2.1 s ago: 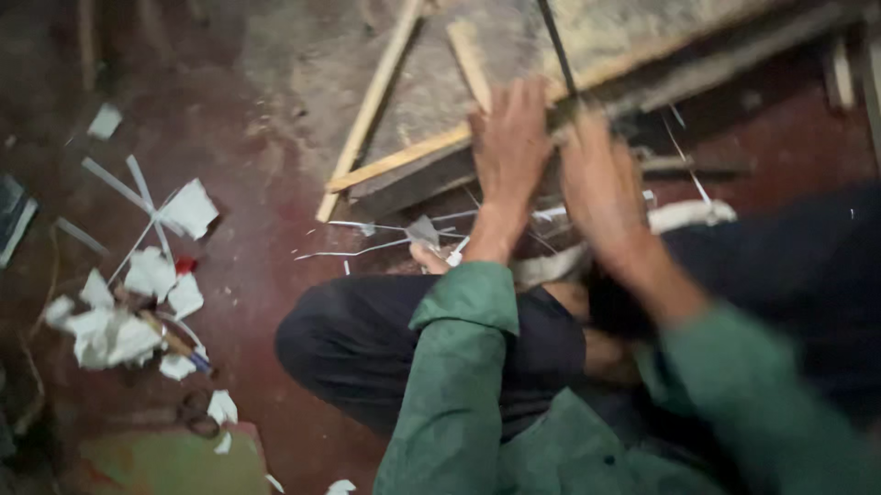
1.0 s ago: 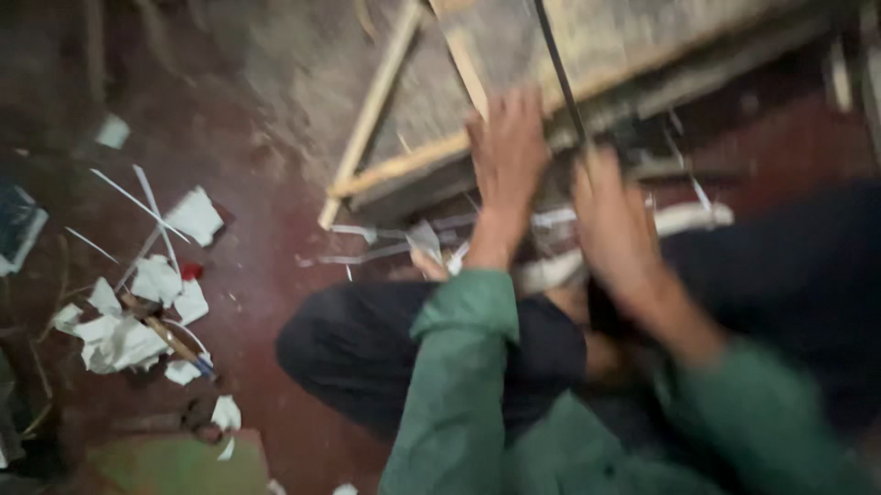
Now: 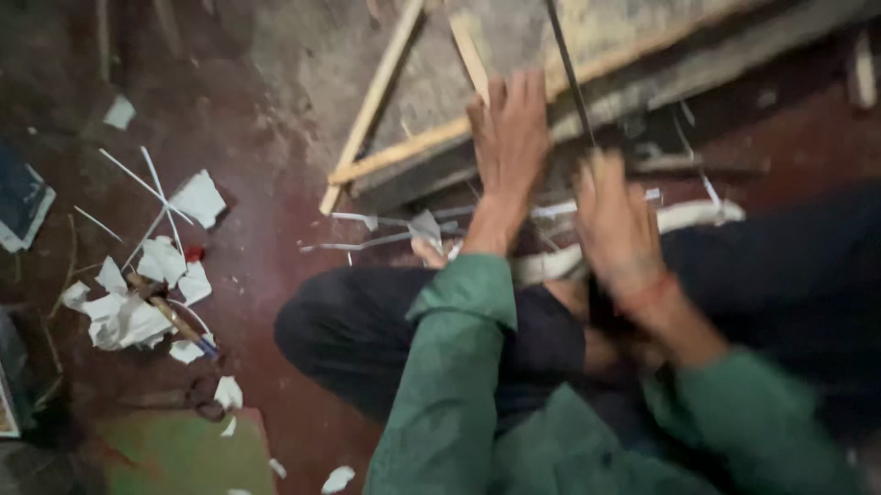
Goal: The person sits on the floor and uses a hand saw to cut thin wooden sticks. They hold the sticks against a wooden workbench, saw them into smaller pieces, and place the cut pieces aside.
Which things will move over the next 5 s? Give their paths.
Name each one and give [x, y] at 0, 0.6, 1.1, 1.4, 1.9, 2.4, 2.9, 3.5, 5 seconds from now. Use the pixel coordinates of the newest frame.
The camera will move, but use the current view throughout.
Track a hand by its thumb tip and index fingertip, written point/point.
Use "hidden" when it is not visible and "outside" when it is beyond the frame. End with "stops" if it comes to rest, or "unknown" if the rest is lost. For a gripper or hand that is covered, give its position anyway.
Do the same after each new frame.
hand saw with wooden handle: [588, 129] [585, 148] [567, 74] [559, 69] [574, 113] [559, 54] [569, 85] [574, 119] [579, 113]
long thin wooden stick: [599, 69] [601, 77] [606, 60] [597, 54] [606, 57] [580, 50] [591, 66] [597, 77] [597, 69]
right hand: [575, 164]/[586, 143] [574, 149]/[589, 129] [591, 138]/[585, 135] [586, 130]/[591, 131] [587, 132]/[590, 130] [587, 119]/[590, 116] [582, 129]/[588, 134] [590, 130]/[593, 126] [604, 152]/[601, 142]

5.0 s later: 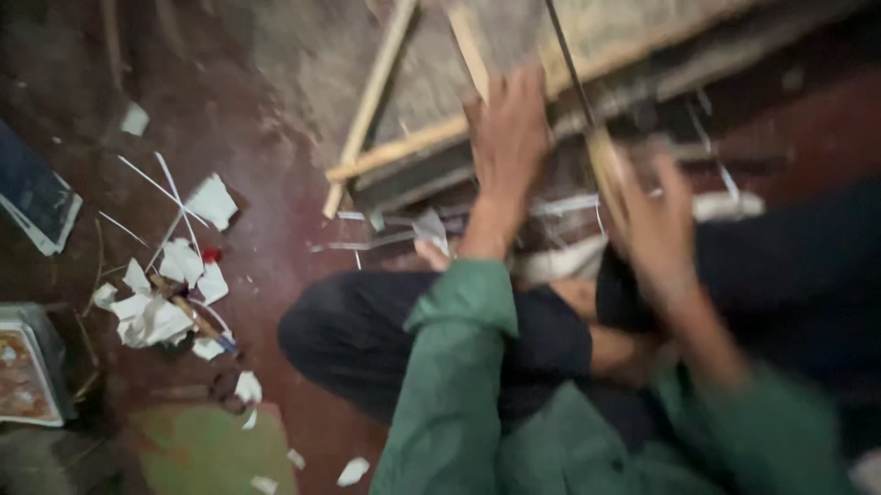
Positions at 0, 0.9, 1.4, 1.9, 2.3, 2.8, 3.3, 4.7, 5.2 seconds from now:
hand saw with wooden handle: [585, 109] [570, 79] [587, 93] [582, 93] [591, 116] [563, 52] [591, 107] [569, 36] [580, 67]
long thin wooden stick: [606, 62] [617, 55] [618, 69] [620, 51] [632, 56] [613, 43] [617, 62] [613, 30] [621, 60]
left hand: [533, 93]/[533, 60] [532, 111]/[535, 97] [537, 106]/[538, 88] [538, 91]/[541, 63] [530, 100]/[536, 75] [536, 109]/[536, 82] [533, 97]/[534, 76] [544, 112]/[547, 80] [544, 107]/[546, 70]
right hand: [611, 149]/[608, 139] [605, 146]/[608, 145] [610, 149]/[608, 151] [612, 132]/[616, 127] [618, 153]/[615, 158] [600, 126]/[608, 116] [607, 146]/[606, 152] [603, 105]/[608, 102] [608, 136]/[611, 117]

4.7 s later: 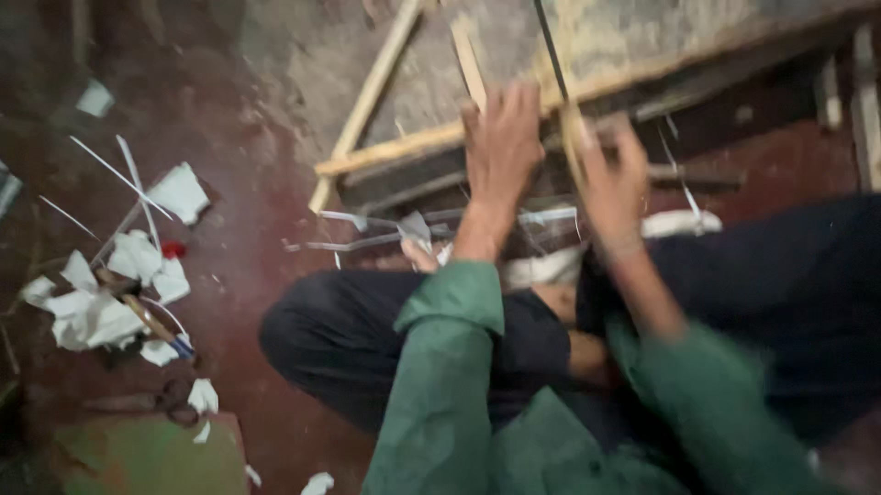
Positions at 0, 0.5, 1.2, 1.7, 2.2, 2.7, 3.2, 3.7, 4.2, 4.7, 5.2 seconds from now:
hand saw with wooden handle: [563, 87] [571, 114] [558, 91] [593, 162] [576, 123] [568, 123] [577, 145] [567, 113] [581, 178] [562, 93] [584, 159]
long thin wooden stick: [599, 87] [605, 113] [600, 101] [627, 129] [619, 107] [603, 122] [601, 98] [601, 106] [604, 113] [595, 95] [607, 96]
left hand: [535, 151]/[540, 124] [535, 147]/[539, 115] [536, 161]/[538, 137] [542, 137]/[548, 116] [548, 153]/[552, 114] [540, 160]/[535, 112] [530, 125]/[535, 90] [536, 150]/[536, 111] [532, 131]/[537, 101] [537, 152]/[536, 109] [529, 133]/[537, 107]
right hand: [591, 149]/[594, 147] [593, 176]/[595, 160] [589, 170]/[599, 169] [600, 199]/[597, 209] [599, 184]/[597, 181] [593, 174]/[590, 170] [594, 190]/[598, 176] [587, 179]/[592, 177] [595, 185]/[596, 184] [589, 168]/[593, 167] [600, 216]/[598, 220]

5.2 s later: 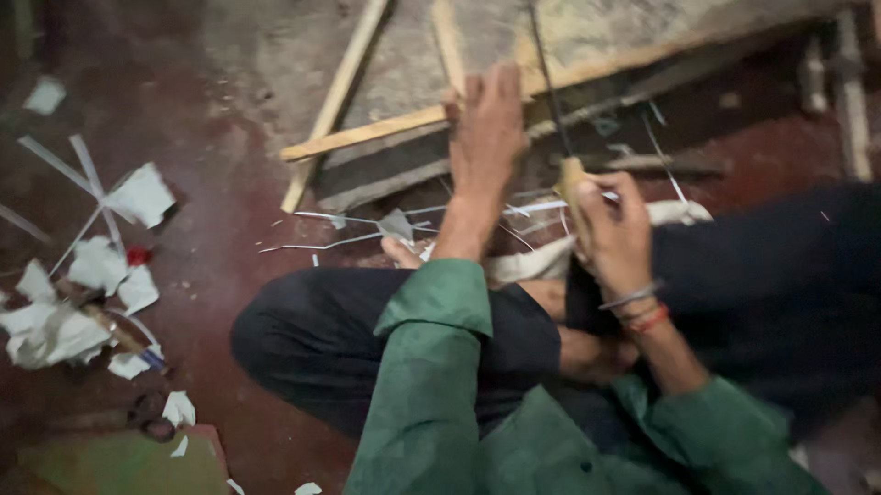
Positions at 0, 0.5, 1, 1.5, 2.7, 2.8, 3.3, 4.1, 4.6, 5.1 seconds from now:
hand saw with wooden handle: [564, 138] [558, 126] [548, 105] [530, 80] [542, 74] [549, 92] [537, 65] [547, 101] [544, 95] [563, 147]
long thin wooden stick: [585, 69] [583, 83] [581, 91] [576, 89] [582, 83] [587, 87] [582, 81] [587, 107] [581, 94] [593, 112]
left hand: [507, 112]/[513, 84] [504, 124]/[509, 96] [515, 137]/[514, 100] [513, 138]/[511, 107] [521, 136]/[515, 85] [524, 138]/[521, 101] [514, 119]/[513, 83] [509, 132]/[509, 104] [509, 106]/[511, 80] [516, 128]/[518, 89]
right hand: [584, 196]/[581, 200] [570, 169]/[570, 167] [569, 172]/[568, 181] [554, 128]/[558, 131] [572, 140]/[571, 141] [568, 152]/[570, 159] [565, 128]/[573, 127] [561, 156]/[559, 155] [554, 131]/[555, 134] [564, 158]/[566, 161]

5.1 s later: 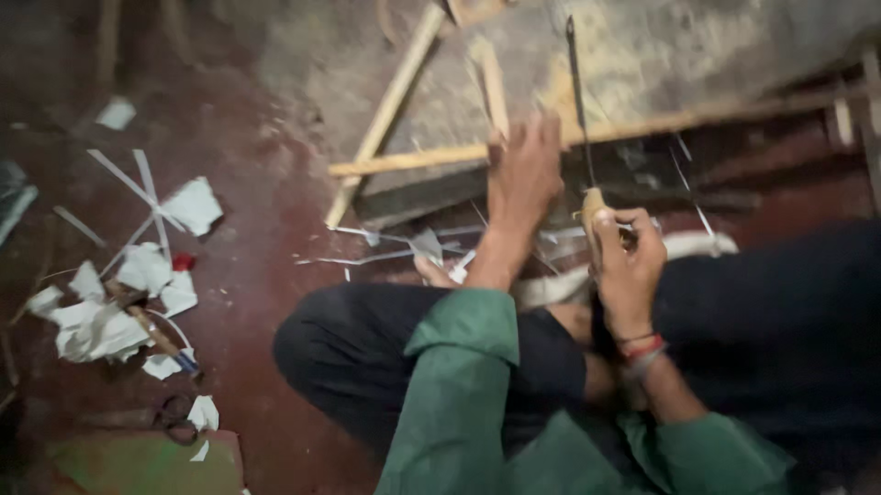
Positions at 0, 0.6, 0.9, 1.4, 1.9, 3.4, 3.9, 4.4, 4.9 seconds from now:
hand saw with wooden handle: [589, 166] [578, 149] [573, 138] [590, 170] [567, 106] [570, 117] [578, 147] [554, 114] [572, 130]
long thin wooden stick: [619, 132] [615, 121] [610, 123] [630, 121] [617, 118] [628, 112] [644, 101] [620, 107] [638, 100]
left hand: [540, 146]/[544, 109] [533, 142]/[536, 105] [526, 151]/[530, 111] [539, 139]/[543, 92] [543, 151]/[545, 129] [536, 139]/[538, 126] [538, 145]/[538, 105] [544, 170]/[534, 155] [533, 147]/[536, 122]
right hand: [590, 178]/[591, 180] [587, 177]/[588, 182] [580, 176]/[579, 184] [593, 179]/[607, 167] [586, 166]/[588, 167] [590, 176]/[588, 179] [587, 179]/[582, 183] [574, 172]/[574, 183] [588, 175]/[586, 177]

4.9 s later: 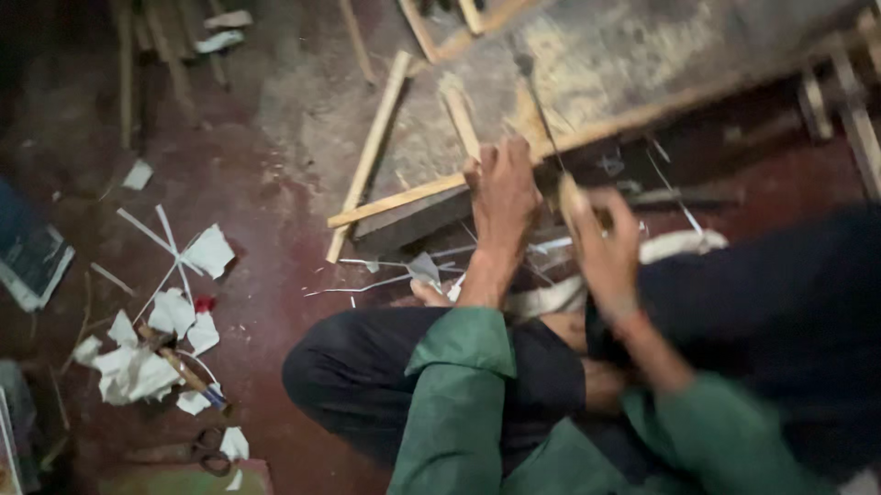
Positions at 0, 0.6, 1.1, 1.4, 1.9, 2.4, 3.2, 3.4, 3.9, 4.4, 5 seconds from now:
hand saw with wooden handle: [557, 155] [542, 136] [559, 182] [548, 169] [539, 133] [564, 198] [623, 163] [619, 169] [625, 164] [624, 158] [617, 192]
long thin wooden stick: [592, 133] [602, 135] [615, 128] [611, 135] [598, 123] [732, 161] stops
orange-tinted wooden stick piece: hidden hidden hidden hidden hidden [444, 190] [380, 199] [375, 192] [405, 125] [595, 314] [591, 336]
pale wooden stick: [368, 157] [368, 157] [368, 157] [368, 157] [368, 157] [368, 157] [368, 157] [361, 168] [396, 117] [588, 304] [581, 343]
left hand: [523, 173]/[524, 150] [527, 174]/[521, 158] [516, 171]/[518, 148] [510, 156]/[509, 145] [519, 172]/[515, 151] [516, 155]/[513, 133] [417, 104]/[397, 100] [413, 114]/[383, 89] [416, 150]/[390, 129] [605, 293]/[569, 263] [581, 339]/[565, 297]
right hand: [576, 196]/[576, 198] [562, 181]/[562, 184] [574, 218]/[569, 206] [565, 180]/[570, 168] [565, 186]/[568, 192] [578, 221]/[578, 220] [644, 214]/[641, 213] [643, 223]/[641, 222] [620, 222]/[618, 207] [598, 245]/[612, 205] [597, 275]/[610, 235]

